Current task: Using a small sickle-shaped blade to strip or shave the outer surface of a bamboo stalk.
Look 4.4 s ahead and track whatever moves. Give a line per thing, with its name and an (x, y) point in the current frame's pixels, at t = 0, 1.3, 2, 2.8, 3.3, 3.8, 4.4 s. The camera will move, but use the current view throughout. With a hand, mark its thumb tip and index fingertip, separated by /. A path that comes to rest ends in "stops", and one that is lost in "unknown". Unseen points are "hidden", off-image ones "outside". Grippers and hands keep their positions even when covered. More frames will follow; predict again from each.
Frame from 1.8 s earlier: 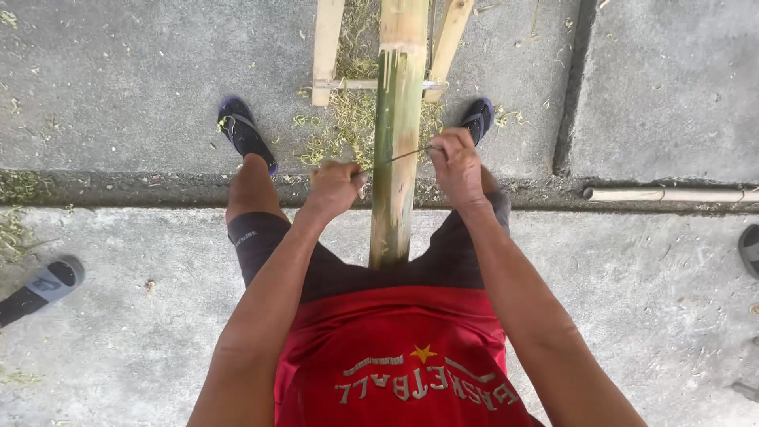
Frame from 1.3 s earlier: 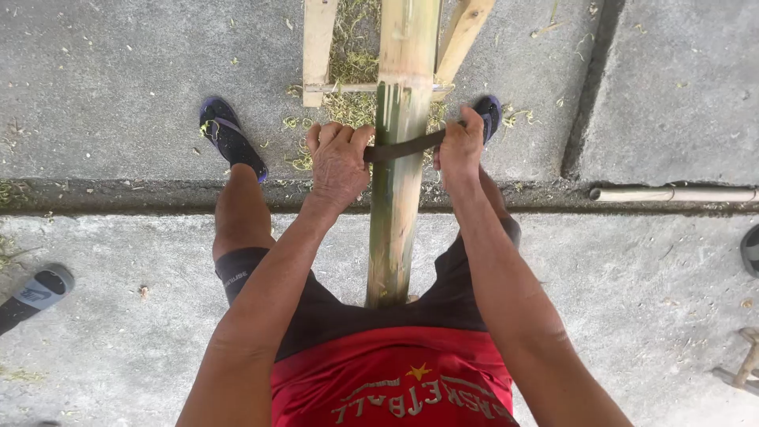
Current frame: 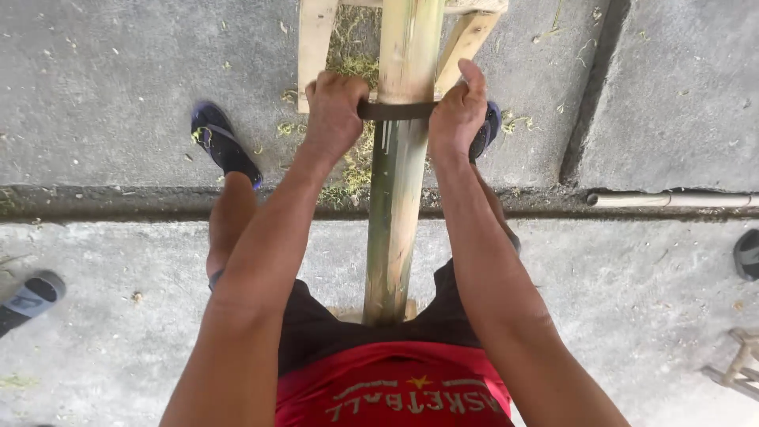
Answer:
curved sickle blade: (395, 111) (401, 128) (400, 128) (400, 146) (397, 108) (403, 118) (406, 114)
left hand: (369, 104)/(366, 116) (367, 129)/(371, 127) (368, 122)/(371, 118) (370, 136)/(370, 130) (366, 107)/(367, 105) (365, 112)/(366, 110) (372, 108)/(371, 108)
right hand: (461, 99)/(460, 76) (455, 110)/(451, 95) (459, 106)/(453, 96) (460, 118)/(456, 100) (461, 101)/(459, 81) stops

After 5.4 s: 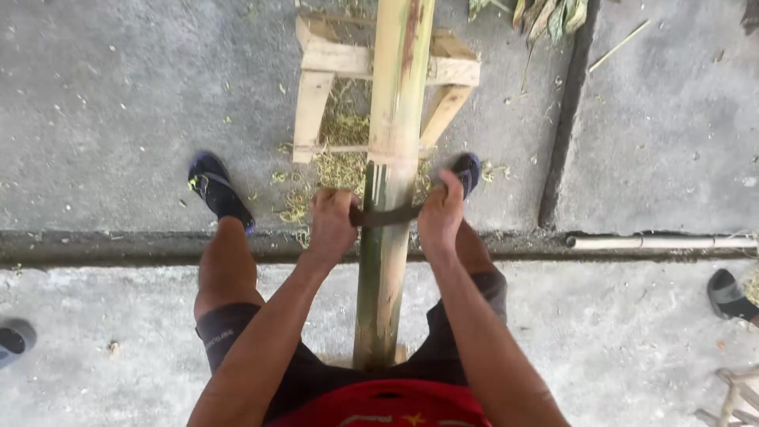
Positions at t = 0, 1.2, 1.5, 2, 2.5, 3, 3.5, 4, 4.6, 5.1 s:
curved sickle blade: (385, 217) (387, 129) (385, 145) (386, 157) (381, 168) (279, 260) (278, 257) (293, 262) (292, 264) (302, 274)
left hand: (355, 212)/(358, 208) (368, 143)/(363, 151) (366, 156)/(364, 162) (368, 167)/(360, 173) (356, 189)/(349, 197) (272, 299)/(287, 307) (279, 290)/(284, 291) (295, 292)/(294, 295) (296, 294)/(294, 296) (303, 289)/(304, 289)
right hand: (440, 193)/(440, 175) (425, 126)/(438, 116) (423, 137)/(433, 142) (427, 146)/(433, 157) (439, 153)/(433, 159) (379, 193)/(376, 159) (432, 216)/(426, 206) (373, 324)/(368, 308) (466, 310)/(463, 287) (394, 313)/(392, 284)

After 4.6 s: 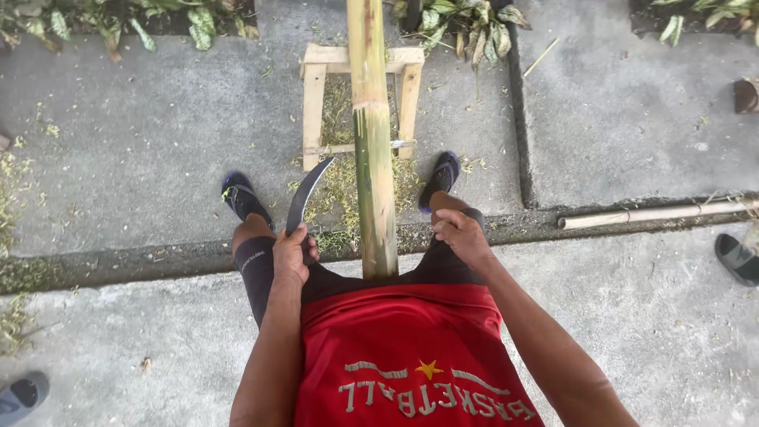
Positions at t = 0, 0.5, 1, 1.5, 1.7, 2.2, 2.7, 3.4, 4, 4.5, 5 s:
curved sickle blade: (300, 199) (309, 219) (316, 200) (346, 224) (351, 230) (356, 225) (359, 234) (314, 192) (329, 189) (330, 199) (334, 201)
left hand: (304, 224)/(303, 229) (311, 233)/(312, 234) (335, 217)/(330, 216) (351, 234)/(355, 240) (355, 237)/(361, 242) (359, 235)/(365, 245) (364, 231)/(364, 238) (321, 220)/(327, 217) (323, 217)/(328, 230) (330, 223)/(330, 230) (334, 225)/(333, 230)
right hand: (440, 225)/(436, 213) (381, 231)/(379, 218) (376, 245)/(397, 218) (365, 221)/(399, 201) (357, 211)/(398, 189) (361, 202)/(390, 179) (370, 202)/(382, 181) (372, 237)/(395, 219) (375, 240)/(398, 220) (378, 236)/(411, 215) (380, 234)/(413, 214)

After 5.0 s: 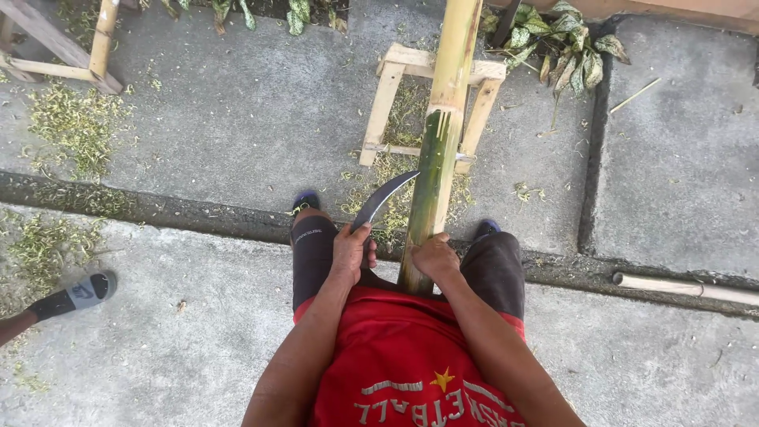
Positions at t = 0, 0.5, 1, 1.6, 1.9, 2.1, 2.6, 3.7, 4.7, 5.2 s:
curved sickle blade: (375, 202) (379, 200) (381, 198) (408, 187) (416, 183) (418, 163) (430, 137) (433, 141) (427, 151) (421, 182)
left hand: (369, 224)/(367, 229) (371, 224)/(369, 230) (368, 220)/(368, 225) (390, 203)/(389, 212) (400, 193)/(393, 204) (403, 170)/(396, 179) (419, 140)/(408, 148) (424, 142)/(410, 144) (417, 154)/(406, 157) (407, 188)/(397, 195)
right hand: (412, 246)/(450, 234) (409, 245)/(447, 234) (408, 242)/(443, 234) (412, 241)/(436, 243) (440, 178)/(450, 166) (441, 164)/(445, 158) (454, 140)/(462, 138) (451, 142)/(462, 151) (446, 152)/(456, 162) (444, 183)/(451, 184)

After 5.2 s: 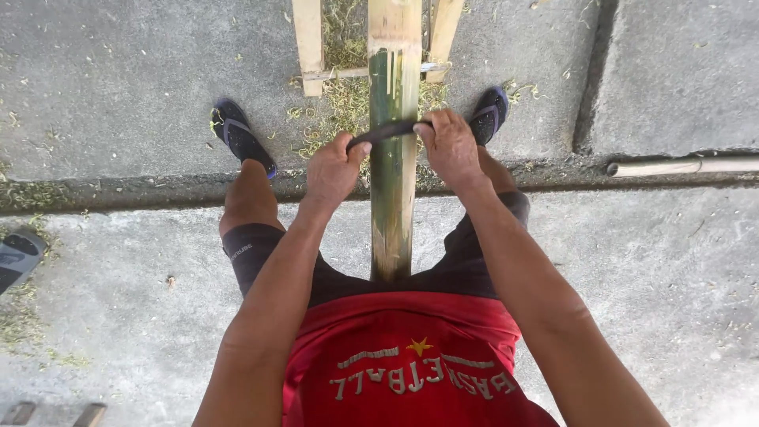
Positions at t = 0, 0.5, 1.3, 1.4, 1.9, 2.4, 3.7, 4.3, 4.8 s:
curved sickle blade: (387, 130) (384, 49) (382, 110) (385, 72) (382, 93) (386, 92) (386, 74) (390, 101) (388, 99)
left hand: (369, 146)/(358, 153) (366, 75)/(348, 89) (366, 111)/(351, 120) (366, 93)/(354, 107) (366, 96)/(353, 109) (369, 101)/(355, 119) (364, 87)/(350, 95) (364, 106)/(355, 117) (364, 104)/(352, 117)
right hand: (418, 127)/(427, 123) (416, 64)/(432, 60) (414, 102)/(427, 101) (415, 73)/(430, 77) (414, 83)/(427, 82) (417, 85)/(430, 86) (423, 69)/(431, 67) (424, 84)/(433, 85) (424, 87)/(434, 93)

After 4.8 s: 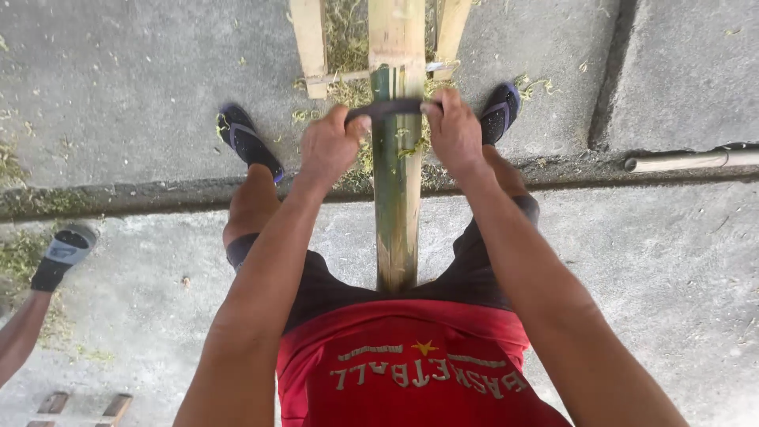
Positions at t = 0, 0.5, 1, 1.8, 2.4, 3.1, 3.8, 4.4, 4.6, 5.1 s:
curved sickle blade: (390, 107) (387, 93) (388, 114) (389, 102) (390, 116) (389, 104) (389, 140) (385, 196) (383, 196) (375, 117)
left hand: (366, 113)/(353, 125) (366, 110)/(353, 122) (366, 126)/(351, 133) (368, 118)/(353, 123) (367, 120)/(354, 129) (367, 123)/(353, 132) (370, 152)/(358, 147) (368, 202)/(354, 198) (365, 207)/(354, 205) (351, 141)/(346, 151)
right hand: (428, 94)/(438, 100) (422, 94)/(434, 97) (429, 106)/(440, 101) (425, 97)/(435, 96) (423, 107)/(431, 111) (425, 109)/(433, 106) (422, 134)/(428, 135) (419, 189)/(428, 189) (410, 198)/(419, 192) (413, 97)/(415, 96)

